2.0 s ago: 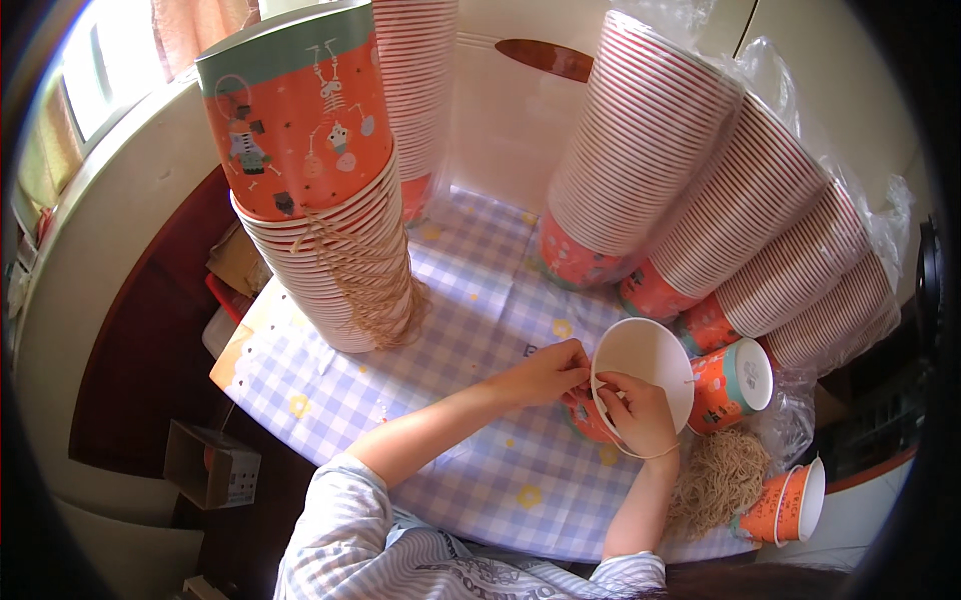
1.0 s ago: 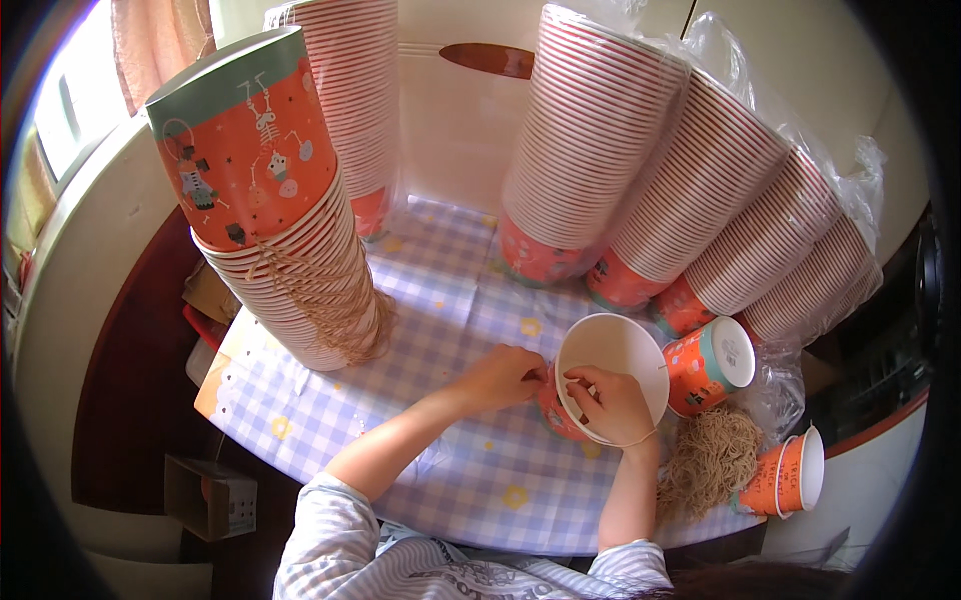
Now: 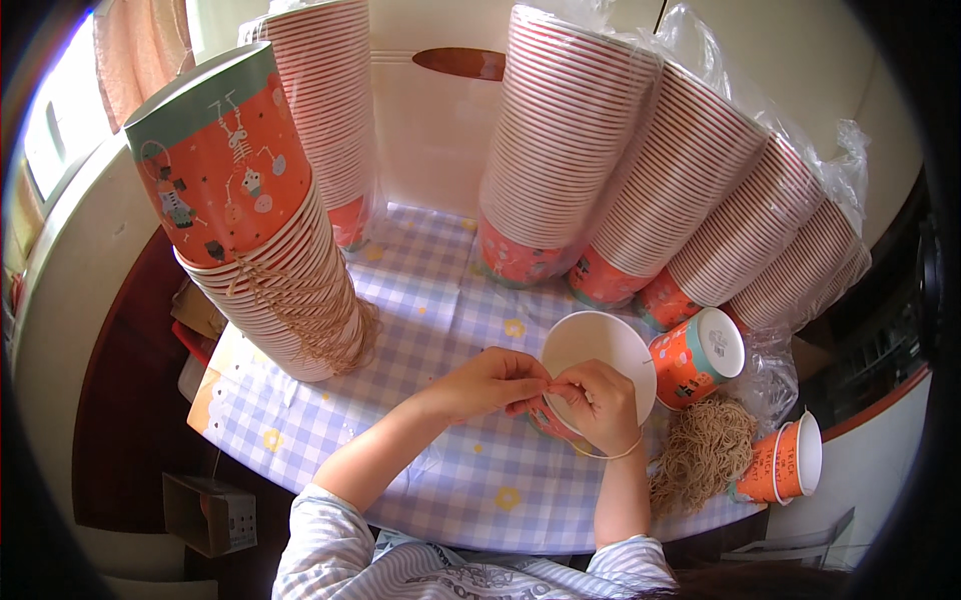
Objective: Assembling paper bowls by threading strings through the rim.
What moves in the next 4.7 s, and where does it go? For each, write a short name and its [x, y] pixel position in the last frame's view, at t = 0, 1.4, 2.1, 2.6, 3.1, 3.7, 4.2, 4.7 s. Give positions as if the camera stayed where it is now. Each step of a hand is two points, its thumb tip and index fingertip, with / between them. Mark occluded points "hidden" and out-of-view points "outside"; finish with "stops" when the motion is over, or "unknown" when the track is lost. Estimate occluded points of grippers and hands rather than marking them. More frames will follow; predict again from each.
left hand: [547, 385]/[548, 392] [533, 392]/[533, 382] [538, 386]/[533, 378] [541, 383]/[535, 382] [536, 382]/[532, 380] [553, 390]/[553, 376] [546, 386]/[546, 377] [541, 389]/[543, 376]
right hand: [552, 388]/[562, 384] [558, 388]/[551, 379] [558, 390]/[554, 380] [556, 391]/[554, 381] [555, 398]/[556, 388] [582, 399]/[579, 387] [571, 404]/[571, 394] [567, 407]/[566, 393]

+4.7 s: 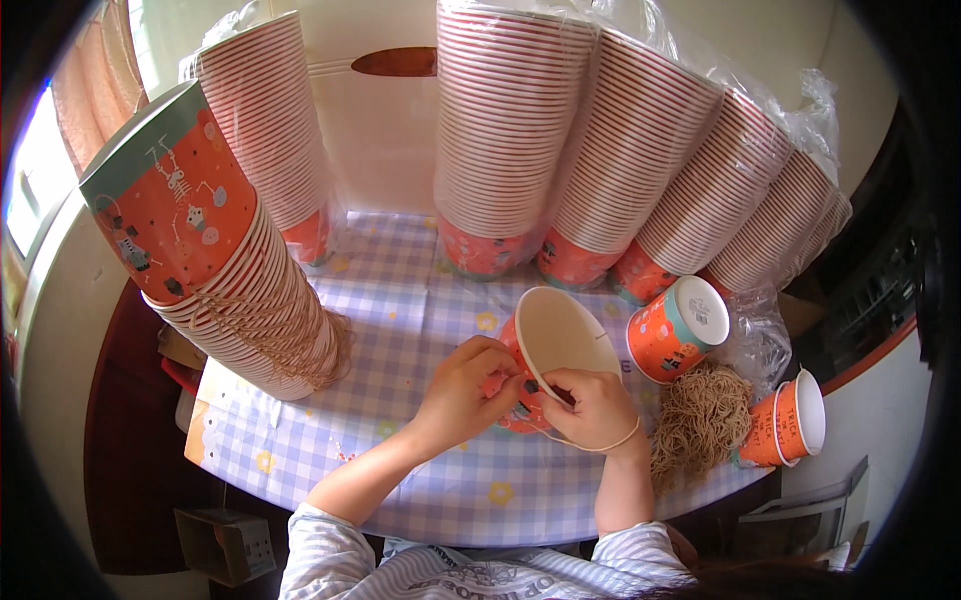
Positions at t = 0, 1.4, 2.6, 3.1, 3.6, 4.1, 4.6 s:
orange paper bowl with white inside: [553, 358] [555, 377] [506, 355] [506, 359] [510, 358] [504, 357] [500, 360]
piece of tan twine: [593, 449] [587, 448] [529, 355] [524, 371] [502, 378] [489, 394] [471, 398]
left hand: [513, 381]/[513, 369] [511, 397]/[511, 377] [504, 390]/[502, 379] [503, 389]/[506, 384] [481, 386]/[485, 391] [452, 383]/[456, 382] [447, 392]/[446, 387]
right hand: [542, 397]/[540, 382] [533, 389]/[532, 381] [535, 368]/[528, 367] [557, 362]/[547, 363] [489, 395]/[488, 354] [471, 404]/[486, 368] [470, 405]/[475, 396]

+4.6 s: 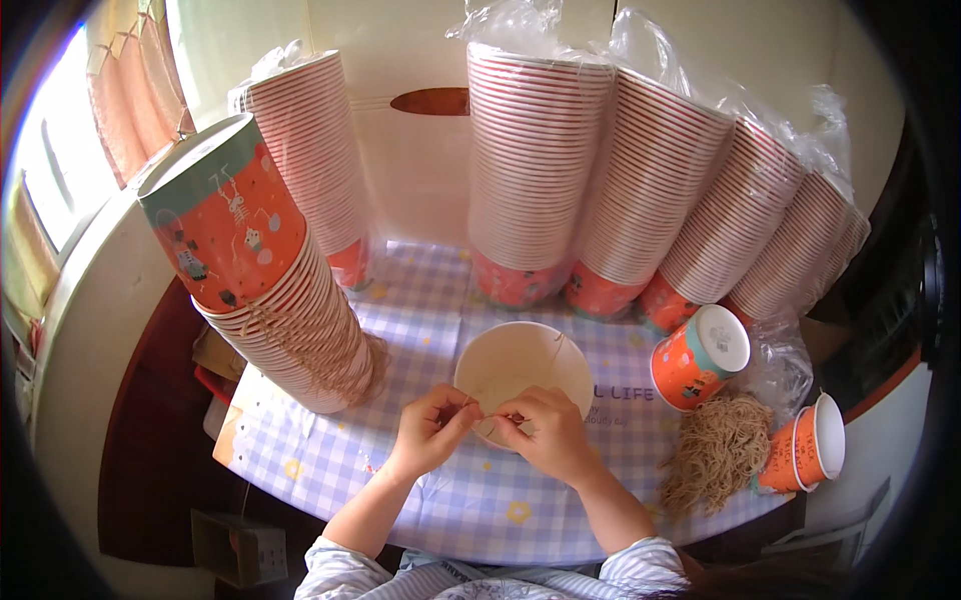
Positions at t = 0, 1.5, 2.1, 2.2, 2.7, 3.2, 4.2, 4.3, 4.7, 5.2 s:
piece of tan twine: [495, 417] [498, 416] [500, 418] [500, 418] [505, 423] [504, 423] [502, 420] [502, 420] [514, 392] [513, 392]
left hand: [474, 411]/[473, 406] [484, 423]/[488, 412] [489, 430]/[494, 426] [490, 428]/[492, 426] [485, 425]/[493, 419] [482, 420]/[484, 417] [486, 424]/[480, 424] [487, 424]/[481, 425] [484, 420]/[481, 420] [483, 423]/[487, 415]
right hand: [494, 423]/[500, 415] [494, 426]/[502, 421] [497, 424]/[503, 419] [499, 423]/[504, 419] [514, 428]/[510, 422] [508, 433]/[506, 423] [493, 469]/[496, 456] [494, 470]/[496, 456] [494, 444]/[492, 435] [497, 430]/[496, 422]

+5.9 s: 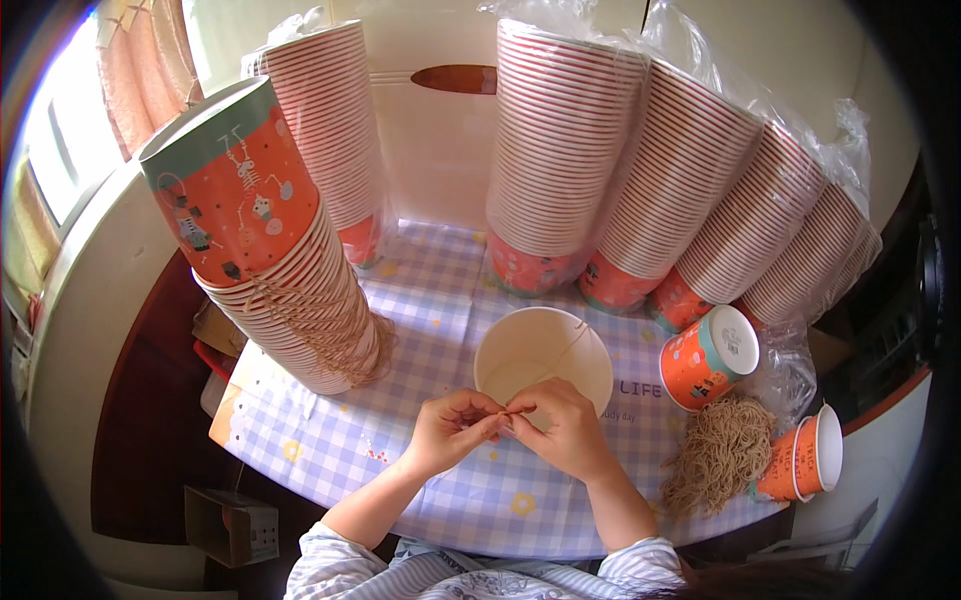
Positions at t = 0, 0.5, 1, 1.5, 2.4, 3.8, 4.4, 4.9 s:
piece of tan twine: [538, 379] [537, 377] [536, 379] [513, 408] [539, 390] [527, 396] stops
left hand: [501, 417]/[498, 411] [502, 421]/[493, 416] [495, 413]/[498, 402] [498, 415]/[501, 410] [534, 401]/[535, 389] [510, 397]/[514, 388] [514, 409]/[514, 399] [513, 399]/[514, 391]
right hand: [512, 417]/[516, 408] [515, 413]/[527, 411] [510, 417]/[520, 414] [508, 423]/[517, 411] [528, 405]/[524, 394] [536, 401]/[532, 392] [536, 398]/[533, 389] [537, 392]/[534, 383]

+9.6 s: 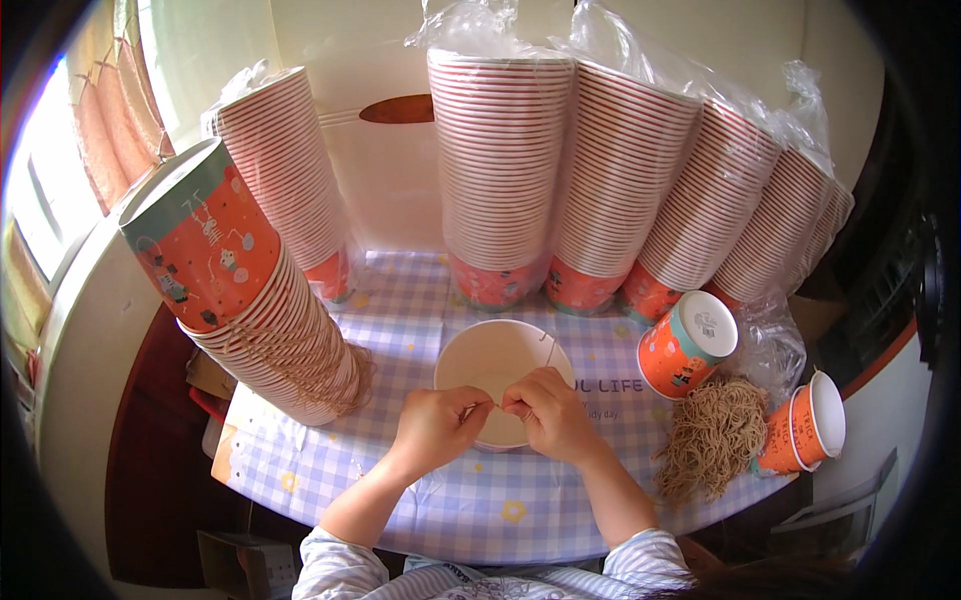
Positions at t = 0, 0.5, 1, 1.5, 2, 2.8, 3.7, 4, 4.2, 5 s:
orange paper bowl with white inside: [505, 381] [503, 383] [503, 382] [501, 383] [501, 385] [510, 393] [503, 380] [503, 383] [505, 383] [486, 371]
piece of tan twine: [500, 405] [497, 400] [503, 402] [505, 403] [516, 400] [510, 454] [523, 439] [521, 437] [522, 435] [519, 423]
left hand: [486, 406]/[490, 403] [494, 420]/[488, 398] [496, 418]/[491, 407] [494, 414]/[487, 409] [449, 432]/[446, 428] [460, 464]/[455, 463] [473, 462]/[479, 458] [468, 457]/[474, 457] [458, 441]/[464, 443] [487, 444]/[482, 444]
right hand: [510, 406]/[513, 403] [509, 402]/[508, 397] [509, 408]/[508, 382] [509, 407]/[515, 383] [527, 393]/[539, 379] [481, 497]/[495, 487] [488, 473]/[496, 475] [492, 478]/[496, 482] [500, 480]/[501, 484] [506, 468]/[518, 464]

